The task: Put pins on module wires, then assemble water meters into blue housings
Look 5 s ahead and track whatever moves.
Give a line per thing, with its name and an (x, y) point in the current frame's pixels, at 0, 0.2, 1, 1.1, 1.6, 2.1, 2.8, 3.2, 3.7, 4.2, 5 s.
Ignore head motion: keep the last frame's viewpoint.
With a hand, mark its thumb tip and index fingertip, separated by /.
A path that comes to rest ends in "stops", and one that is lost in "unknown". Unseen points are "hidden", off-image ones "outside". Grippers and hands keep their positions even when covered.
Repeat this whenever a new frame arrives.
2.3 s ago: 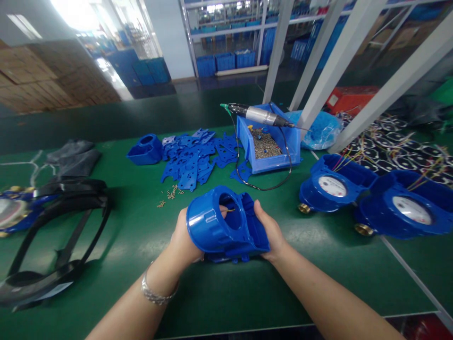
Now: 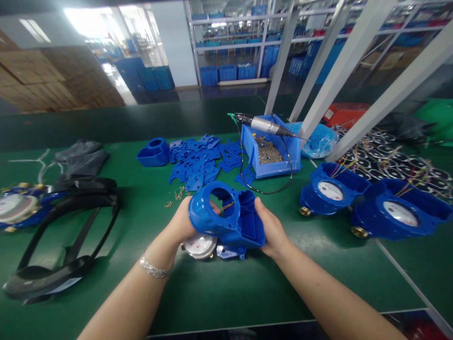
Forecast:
blue plastic meter housing: (226, 216) (225, 215) (218, 216) (218, 217) (214, 220) (217, 233) (217, 239) (218, 235) (223, 234) (221, 236) (219, 237)
water meter body with white dial: (202, 247) (202, 247) (202, 247) (202, 247) (202, 247) (202, 247) (196, 237) (198, 239) (218, 253) (218, 249) (217, 248)
left hand: (221, 215)/(218, 214) (221, 215)/(218, 214) (210, 205)/(212, 202) (199, 194)/(202, 194) (196, 210)/(201, 195) (196, 220)/(203, 201) (194, 234)/(199, 213) (196, 236)/(196, 219) (210, 220)/(198, 200) (218, 215)/(212, 202) (214, 221)/(206, 206)
right hand: (254, 197)/(242, 197) (252, 197)/(240, 197) (246, 198)/(238, 198) (244, 198)/(238, 199) (224, 213)/(234, 188) (222, 221)/(233, 217) (237, 211)/(240, 220) (238, 206)/(235, 208) (246, 212)/(239, 205) (242, 221)/(234, 205) (236, 225)/(233, 204)

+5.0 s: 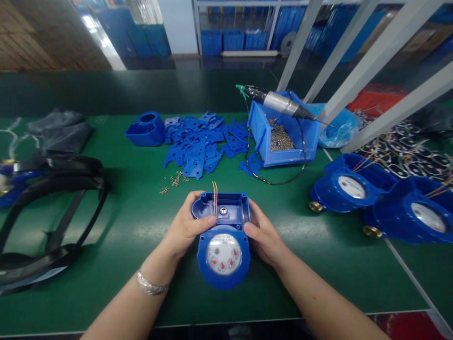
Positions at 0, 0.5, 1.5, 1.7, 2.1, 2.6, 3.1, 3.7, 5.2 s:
blue plastic meter housing: (223, 234) (223, 234) (223, 237) (222, 236) (220, 236) (225, 236) (224, 238) (223, 237) (294, 203)
water meter body with white dial: (224, 254) (224, 254) (224, 256) (226, 256) (223, 254) (228, 256) (226, 257) (228, 257) (302, 215)
assembled blue water meter: (422, 214) (422, 214) (422, 214) (422, 214) (422, 214) (422, 214) (422, 214) (422, 214) (396, 218)
right hand: (245, 224)/(239, 195) (244, 225)/(241, 194) (241, 226)/(241, 195) (241, 226)/(239, 196) (241, 225)/(236, 196) (238, 216)/(236, 195) (240, 220)/(238, 195) (241, 225)/(237, 196) (448, 232)/outside

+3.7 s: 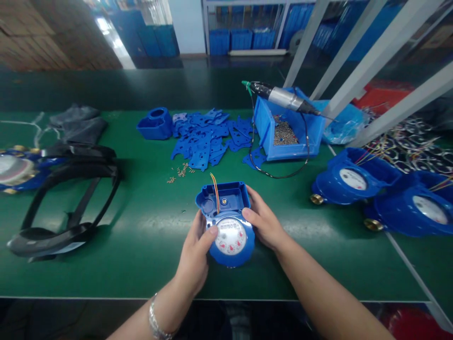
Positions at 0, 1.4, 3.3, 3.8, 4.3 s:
blue plastic meter housing: (226, 220) (287, 189) hidden (267, 195) (267, 195)
water meter body with white dial: (231, 237) (300, 203) hidden (307, 207) (307, 207)
assembled blue water meter: (422, 208) (432, 224) hidden hidden (430, 251)
left hand: (218, 223)/(211, 205) (295, 191)/(280, 180) unknown
right hand: (244, 209)/(241, 186) (451, 225)/outside outside outside outside

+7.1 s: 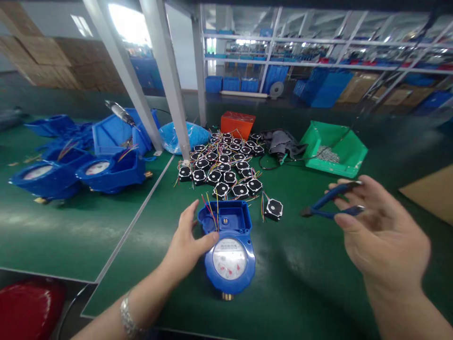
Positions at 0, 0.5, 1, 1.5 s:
blue-handled cutting pliers: (331, 202) (238, 192) (228, 196) (230, 198)
left hand: (216, 231)/(200, 200) (214, 229)/(216, 201) stops
right hand: (332, 213)/(362, 177) (242, 199)/(247, 171) (231, 203)/(235, 177) (231, 204)/(240, 179)

